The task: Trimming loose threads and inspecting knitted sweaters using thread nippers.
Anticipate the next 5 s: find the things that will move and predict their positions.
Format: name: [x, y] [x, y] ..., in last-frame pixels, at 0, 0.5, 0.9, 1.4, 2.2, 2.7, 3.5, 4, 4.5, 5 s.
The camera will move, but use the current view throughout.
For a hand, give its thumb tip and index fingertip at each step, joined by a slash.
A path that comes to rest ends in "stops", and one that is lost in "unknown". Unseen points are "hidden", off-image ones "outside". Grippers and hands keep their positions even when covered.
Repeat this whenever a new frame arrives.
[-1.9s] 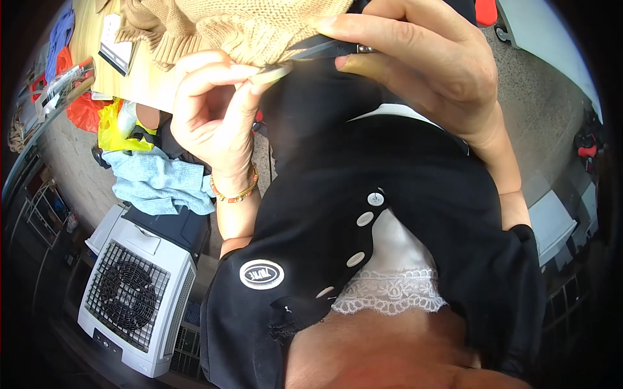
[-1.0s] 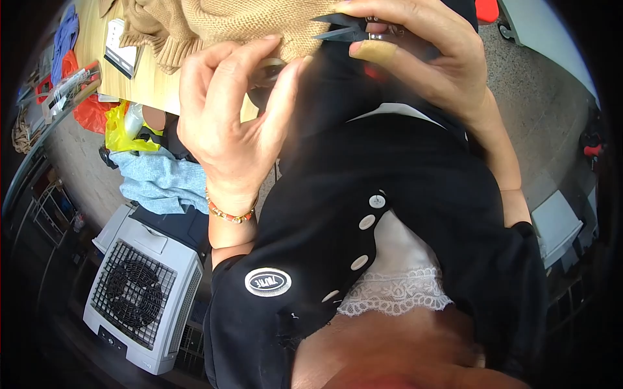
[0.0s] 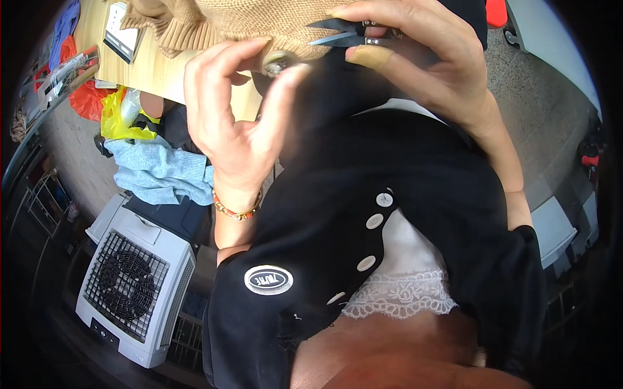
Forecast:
black thread nippers: [356, 34] [356, 36] [351, 42] [345, 49] [330, 64] [282, 90] [277, 89] [274, 86] [281, 88] [334, 50]
tan knitted cardigan: [243, 18] [245, 17] [246, 22] [248, 27] [246, 32] [243, 34] [237, 29] stops
left hand: [295, 67]/[260, 41] [294, 59]/[258, 52] [290, 64]/[265, 54] [284, 69]/[270, 62] [267, 77]/[253, 73] [252, 91]/[239, 87] [259, 91]/[247, 90] [283, 98]/[270, 95] [282, 97]/[269, 96] [242, 109]/[238, 105]
right hand: [356, 61]/[343, 5] [360, 62]/[344, 5] [356, 68]/[344, 14] [335, 61]/[318, 18] [338, 79]/[320, 31] [322, 80]/[303, 55] [314, 96]/[313, 71] [342, 92]/[337, 77] [341, 92]/[337, 74] [359, 69]/[339, 34]

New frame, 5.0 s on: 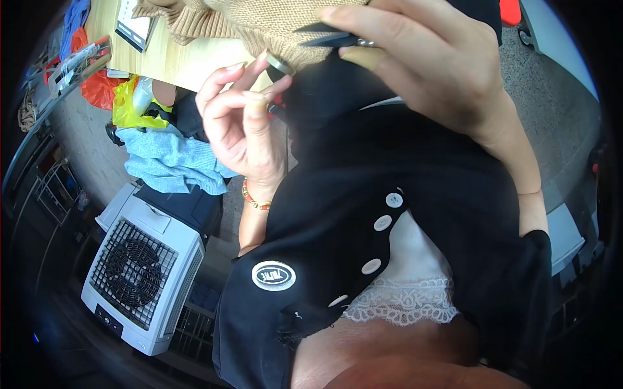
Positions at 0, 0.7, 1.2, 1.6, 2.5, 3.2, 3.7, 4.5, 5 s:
black thread nippers: [346, 37] outside outside hidden [488, 13] outside [502, 12] outside outside
tan knitted cardigan: [255, 19] outside outside hidden outside hidden hidden hidden hidden
left hand: [253, 97]/[250, 92] [241, 71]/[225, 26] [210, 19]/[197, 2] [103, 12]/[121, 4] outside unknown
right hand: [372, 57]/[351, 21] outside outside unknown

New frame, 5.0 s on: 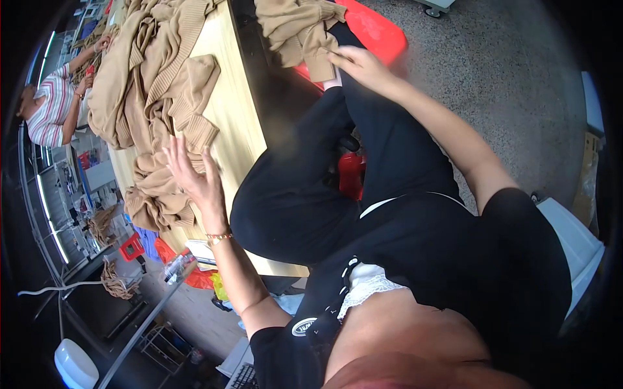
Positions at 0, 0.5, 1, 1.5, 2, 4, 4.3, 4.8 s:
black thread nippers: [341, 55] hidden hidden hidden hidden [408, 130] [401, 143] [365, 146]
tan knitted cardigan: [300, 31] [311, 24] [310, 63] outside [380, 348] [349, 218] [355, 215] [346, 206]
left hand: [206, 151]/[181, 134] [217, 188]/[190, 170] [282, 162]/[261, 121] [396, 248]/[401, 235] [372, 330]/[377, 321] [263, 211]/[247, 198] [331, 155]/[327, 139] [338, 152]/[337, 142]
right hand: [331, 60]/[330, 58] [317, 26]/[320, 18] unknown

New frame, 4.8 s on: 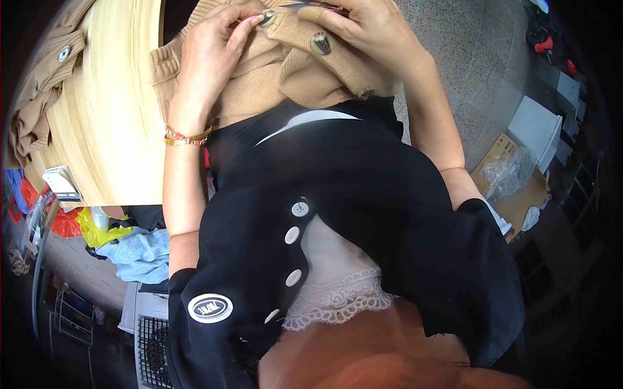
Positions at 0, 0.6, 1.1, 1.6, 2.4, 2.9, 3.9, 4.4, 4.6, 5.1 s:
black thread nippers: [319, 5] [289, 10] [284, 15] [305, 44] [337, 30] [328, 3] [342, 26] [356, 27] [347, 34] [351, 37]
tan knitted cardigan: [282, 60] [281, 58] [278, 61] [286, 73] [290, 67] [295, 65] [305, 63] [304, 69] [304, 73] [304, 76]
left hand: [256, 21]/[257, 12] [252, 18]/[248, 15] [248, 19]/[246, 16] [260, 25]/[268, 24] [273, 40]/[277, 34] [276, 30]/[279, 23] [257, 44]/[266, 30] [271, 52]/[276, 43] [276, 54]/[282, 45] [282, 59]/[292, 41]
right hand: [308, 10]/outside [291, 13]/outside [283, 23]/[280, 8] [313, 56]/[289, 31] [329, 42]/[313, 20] [311, 10]/outside [341, 43]/[318, 2] [327, 51]/[322, 35] [316, 57]/[310, 39] [324, 61]/[316, 46]

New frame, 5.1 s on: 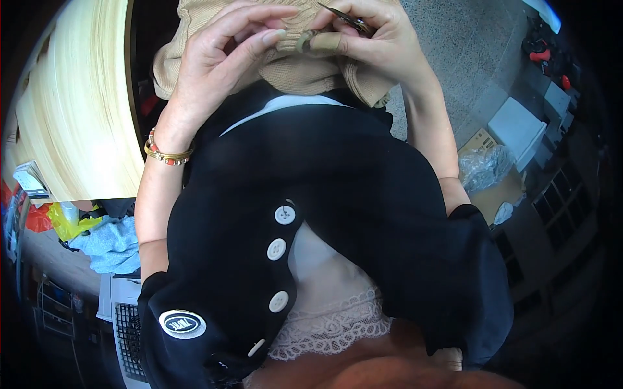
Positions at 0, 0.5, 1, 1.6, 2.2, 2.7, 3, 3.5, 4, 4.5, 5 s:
tan knitted cardigan: [290, 58] [295, 55] [296, 58] [297, 63] stops
left hand: [267, 37]/[281, 18] [281, 42]/[302, 26] [281, 40]/[297, 25] [278, 37]/[291, 29] [281, 35]/[289, 27] [278, 41]/[296, 27] [281, 40]/[298, 28] [287, 38]/[295, 28] [288, 37]/[294, 24] stops
right hand: [316, 44]/[309, 25] [315, 39]/[306, 26] [308, 37]/[307, 27] [308, 37]/[308, 27] [310, 38]/[306, 27] [321, 39]/[311, 28] [319, 37]/[313, 27] [321, 27]/[310, 8] [349, 40]/[328, 11] [346, 33]/[321, 5] [345, 27]/[319, 1]

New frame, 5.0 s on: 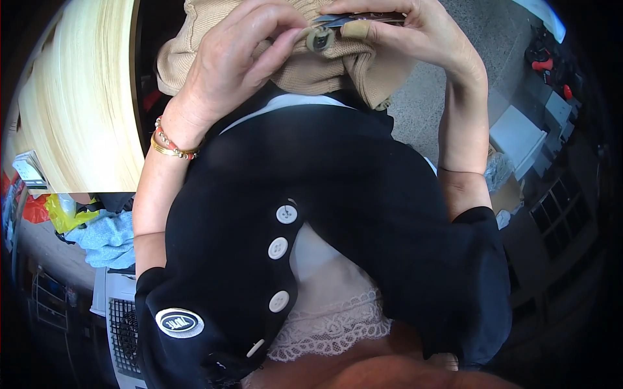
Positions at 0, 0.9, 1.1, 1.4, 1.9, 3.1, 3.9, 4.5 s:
black thread nippers: [354, 18] [352, 28] [351, 28] [355, 31] [362, 29] [364, 32] [357, 12] [372, 32]
tan knitted cardigan: [304, 66] [301, 69] [300, 69] [300, 70] [302, 70] [307, 71] [319, 66] [316, 69]
left hand: [292, 35]/[299, 21] [278, 40]/[292, 28] [276, 42]/[297, 27] [276, 44]/[302, 31] [285, 38]/[308, 28] [305, 46]/[319, 34] [314, 42]/[322, 33] [310, 42]/[318, 33]
right hand: [351, 29]/[326, 2] [353, 50]/[327, 17] [342, 45]/[322, 14] [353, 49]/[331, 15] [356, 44]/[333, 10] [347, 49]/[341, 32] [356, 27]/outside [376, 49]/[349, 19]

